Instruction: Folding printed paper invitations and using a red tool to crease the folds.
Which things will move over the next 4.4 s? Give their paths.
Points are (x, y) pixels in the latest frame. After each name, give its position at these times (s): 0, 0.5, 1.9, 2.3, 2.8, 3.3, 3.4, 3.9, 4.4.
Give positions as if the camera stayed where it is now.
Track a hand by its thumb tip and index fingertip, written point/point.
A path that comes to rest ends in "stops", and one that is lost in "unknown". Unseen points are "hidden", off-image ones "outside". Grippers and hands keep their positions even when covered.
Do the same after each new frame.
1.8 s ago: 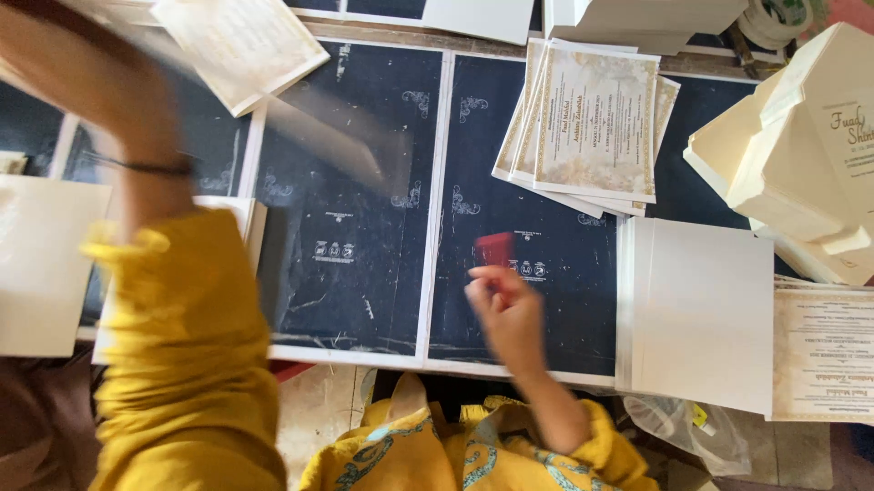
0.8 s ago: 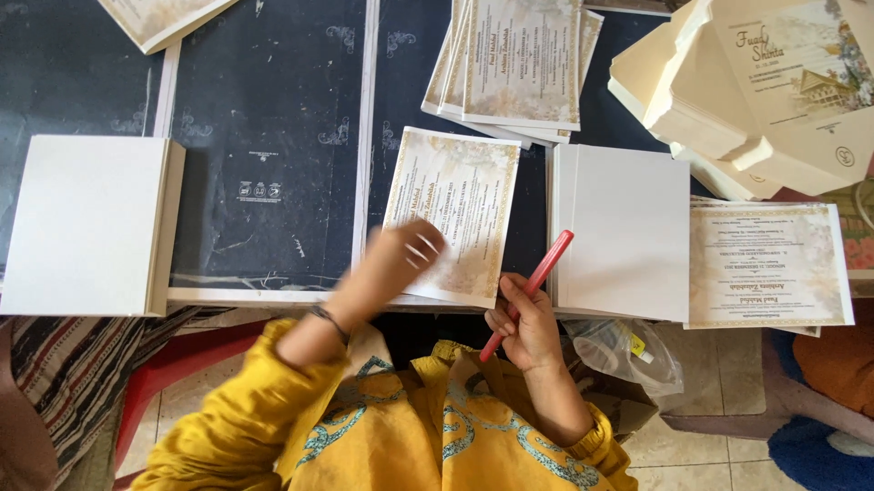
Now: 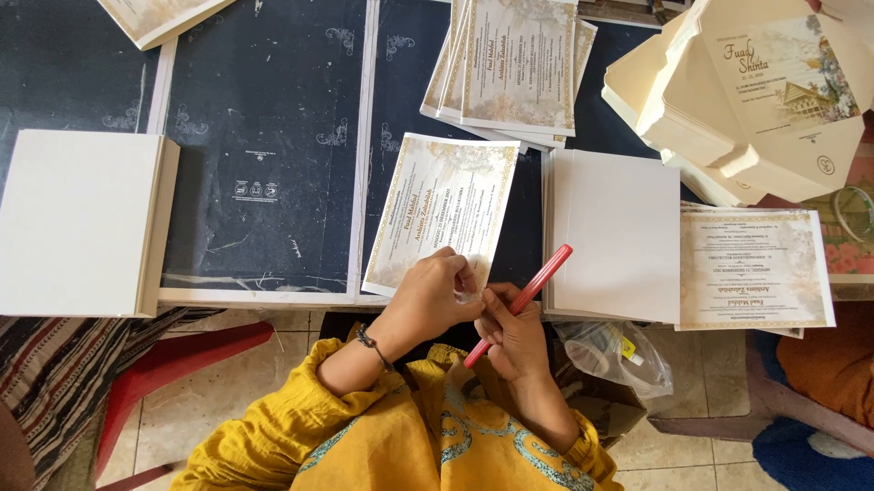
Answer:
red creasing tool: (519, 304) (518, 304) (696, 237) (737, 237) (541, 249) (523, 239) (522, 240) (507, 225) (501, 226)
printed folded invitation: (442, 215) (443, 218) (383, 230) (383, 230) (332, 218) (343, 218) stops
blank white insert card: (616, 235) (616, 235) (627, 236) (659, 230) (464, 223) (449, 225) stops
left hand: (486, 308)/(467, 294) (469, 301)/(462, 298) (238, 266)/(234, 276) (280, 261)/(275, 249) (382, 285)/(382, 256) (374, 291)/(373, 261) (373, 290)/(374, 259) (374, 289)/(380, 260) (391, 315)/(405, 301)
right hand: (486, 293)/(481, 290) (479, 293)/(476, 290) (648, 250)/(696, 258) (676, 256)/(729, 269) (502, 257)/(522, 240) (490, 249)/(509, 236) (489, 249)/(508, 235) (483, 252)/(502, 241) (482, 251)/(503, 241)

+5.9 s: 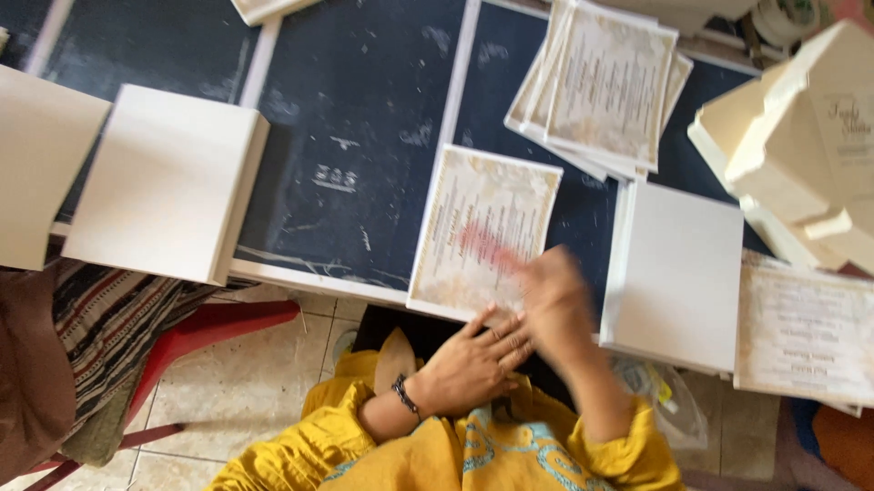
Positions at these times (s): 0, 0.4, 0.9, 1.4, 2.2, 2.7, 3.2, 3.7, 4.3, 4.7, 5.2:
red creasing tool: (503, 256) (474, 159) (513, 179) (525, 201) (600, 287) (679, 225) (624, 193) (553, 242) (551, 291) (768, 299) (773, 307)
printed folded invitation: (485, 235) (476, 239) (476, 236) (482, 241) (510, 229) (620, 113) stops
printed folded invitation: (270, 8) (270, 8) (270, 8) (270, 8) (270, 8) outside outside (458, 207) (439, 235) stops
left hand: (519, 389)/(535, 341) (510, 371)/(538, 338) (505, 372)/(535, 335) (427, 286)/(416, 251) (448, 302)/(435, 246) (363, 42)/(346, 32) (347, 22)/(336, 12) (449, 293)/(467, 252) (327, 316)/(344, 300) (349, 287)/(358, 280) (393, 278)/(399, 269)
right hand: (531, 281)/(504, 253) (484, 173)/(464, 149) (518, 192)/(501, 172) (538, 225)/(536, 209) (563, 294)/(581, 279) (652, 221)/(657, 209) (596, 198)/(603, 189) (526, 271)/(535, 247) (551, 319)/(556, 313) (703, 305)/(746, 320) (720, 316)/(742, 319)

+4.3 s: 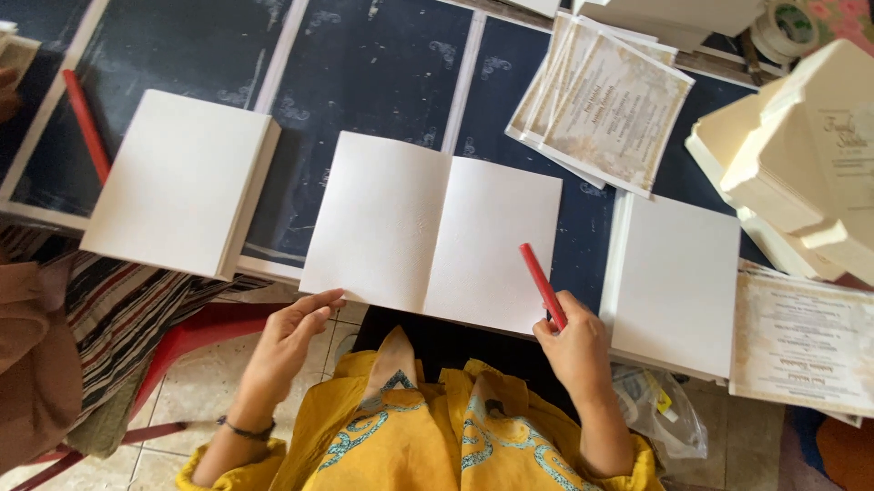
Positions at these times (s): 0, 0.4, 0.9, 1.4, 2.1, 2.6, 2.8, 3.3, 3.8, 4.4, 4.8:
red creasing tool: (546, 292) (762, 304) (769, 313) (773, 376) (581, 275) (569, 260) (563, 256) (558, 257) (549, 252) (545, 278) (561, 263)
printed folded invitation: (437, 235) (436, 231) (436, 231) (436, 231) (392, 215) (399, 215) (399, 216) (399, 222) (390, 217) (488, 236) (486, 237)
blank white insert card: (675, 284) (674, 280) (678, 284) (684, 266) (496, 239) (496, 236) (496, 236) (497, 240) (490, 242) hidden hidden
left hand: (327, 310)/(344, 296) (348, 282)/(358, 276) (390, 274)/(397, 266) (422, 281)/(431, 267) (423, 298)/(427, 271) (424, 298)/(433, 269) (424, 297)/(432, 274) (446, 346)/(460, 333) (388, 275)/(388, 251) (494, 309)/(493, 245) (496, 362)/(517, 300)
right hand: (546, 320)/(551, 313) (699, 310)/(741, 325) (716, 322)/(738, 325) (730, 336)/(767, 335) (544, 278)/(563, 272) (535, 281)/(560, 271) (533, 281)/(554, 272) (534, 282)/(554, 274) (525, 283)/(545, 276) (522, 314)/(549, 302) (565, 283)/(569, 272)

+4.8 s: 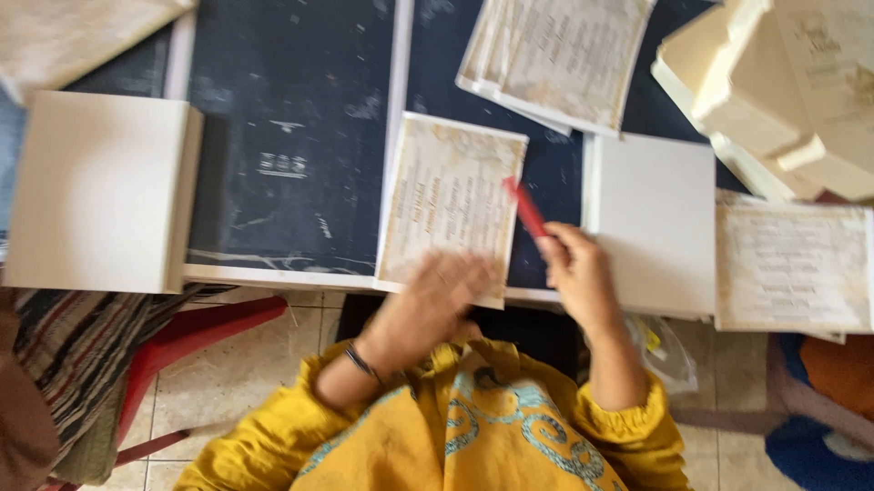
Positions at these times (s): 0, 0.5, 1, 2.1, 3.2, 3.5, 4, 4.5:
red creasing tool: (533, 224) (404, 184) (447, 192) (544, 273) (510, 228) (513, 232) (516, 233) (537, 252)
printed folded invitation: (451, 207) (450, 213) (450, 214) (454, 207) (590, 47) stops
printed folded invitation: hidden outside outside outside outside outside outside (394, 213)
left hand: (477, 336)/(489, 271) (481, 354)/(501, 312) (474, 344)/(501, 311) (424, 289)/(391, 222) (401, 55)/(360, 7) outside (370, 17)/outside (345, 229)/(349, 236)
right hand: (539, 245)/(542, 232) (431, 180)/(385, 176) (462, 202)/(419, 177) (518, 272)/(513, 262) (508, 239)/(522, 227) (512, 238)/(522, 224) (515, 237)/(523, 228) (522, 233)/(502, 228)

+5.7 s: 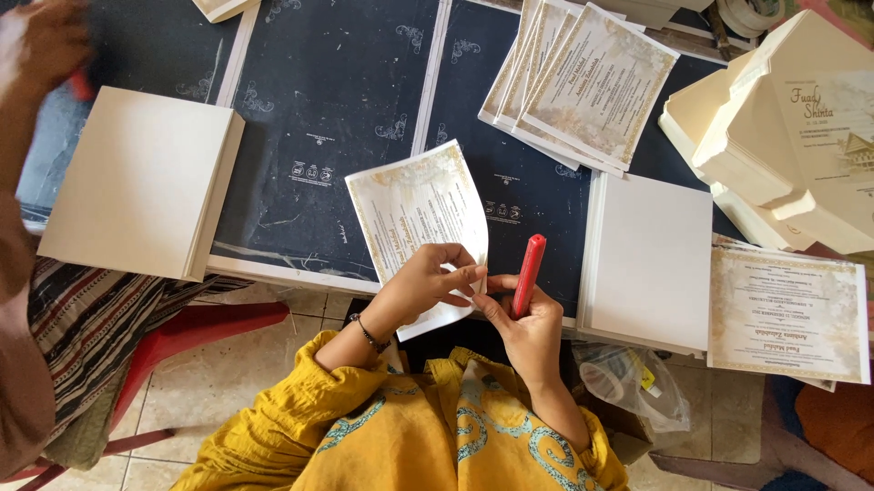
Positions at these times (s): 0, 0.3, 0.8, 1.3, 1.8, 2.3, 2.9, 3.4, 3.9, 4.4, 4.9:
red creasing tool: (526, 280) (523, 272) (536, 288) (722, 277) (711, 306) (579, 277) (557, 266) (554, 267) (553, 255) (538, 249) (527, 246)
printed folded invitation: (417, 229) (418, 236) (423, 224) (416, 224) (409, 227) (367, 208) (372, 210) (370, 210) (374, 211) (380, 215) (370, 218)
blank white insert card: (651, 261) (651, 261) (651, 261) (649, 258) (635, 262) (504, 231) (483, 233) (481, 234) (482, 234) (479, 236) (475, 233)
left hand: (486, 271)/(477, 278) (476, 281)/(471, 275) (285, 275)/(278, 277) (285, 269)/(274, 256) (393, 276)/(398, 258) (416, 283)/(415, 264) (404, 289)/(408, 269) (404, 287)/(407, 269) (404, 288)/(410, 262) (405, 288)/(426, 275) (349, 306)/(339, 275)
right hand: (475, 296)/(485, 282) (500, 300)/(501, 289) (530, 319)/(539, 305) (667, 292)/(712, 302) (651, 308)/(680, 297) (536, 290)/(552, 274) (526, 278)/(543, 264) (521, 278)/(537, 264) (520, 279)/(540, 265) (516, 281)/(536, 271) (511, 279)/(531, 269)

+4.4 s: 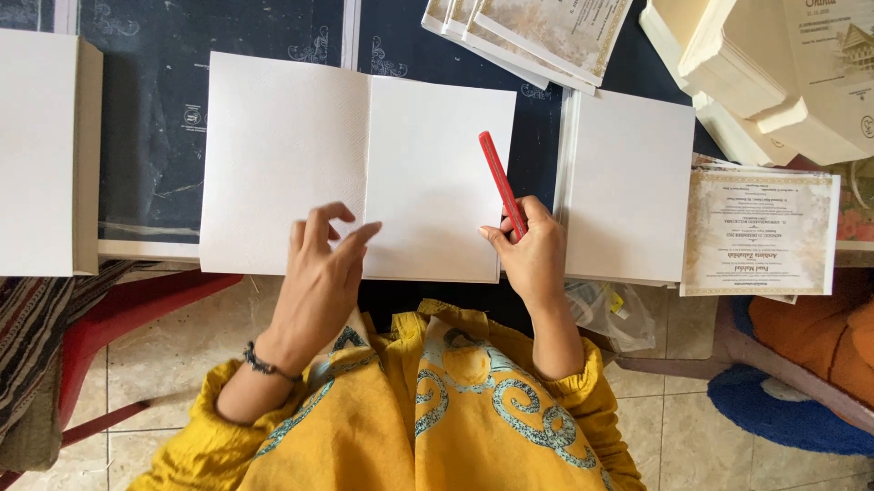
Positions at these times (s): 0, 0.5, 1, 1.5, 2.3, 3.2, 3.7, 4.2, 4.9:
red creasing tool: (505, 191) (493, 189) (486, 206) (500, 181) (326, 218) (466, 105) (499, 213) (665, 125) (666, 234)
printed folded invitation: (314, 166) (299, 174) (416, 169) (404, 169) (402, 164) (404, 179) (413, 191) (533, 81) outside
left hand: (355, 255)/(377, 238) (293, 282)/(273, 248) (425, 232)/(411, 169) (440, 288)/(438, 213) (431, 311)/(439, 304) (344, 230)/(329, 191) (366, 218)/(355, 183) (219, 104)/(194, 57) outside
right hand: (484, 229)/(504, 216) (477, 229)/(499, 216) (464, 247)/(494, 226) (510, 206)/(512, 192) (370, 209)/(346, 206) (478, 136)/(465, 109) (496, 248)/(498, 222) (584, 142)/(603, 137) (626, 243)/(629, 223)

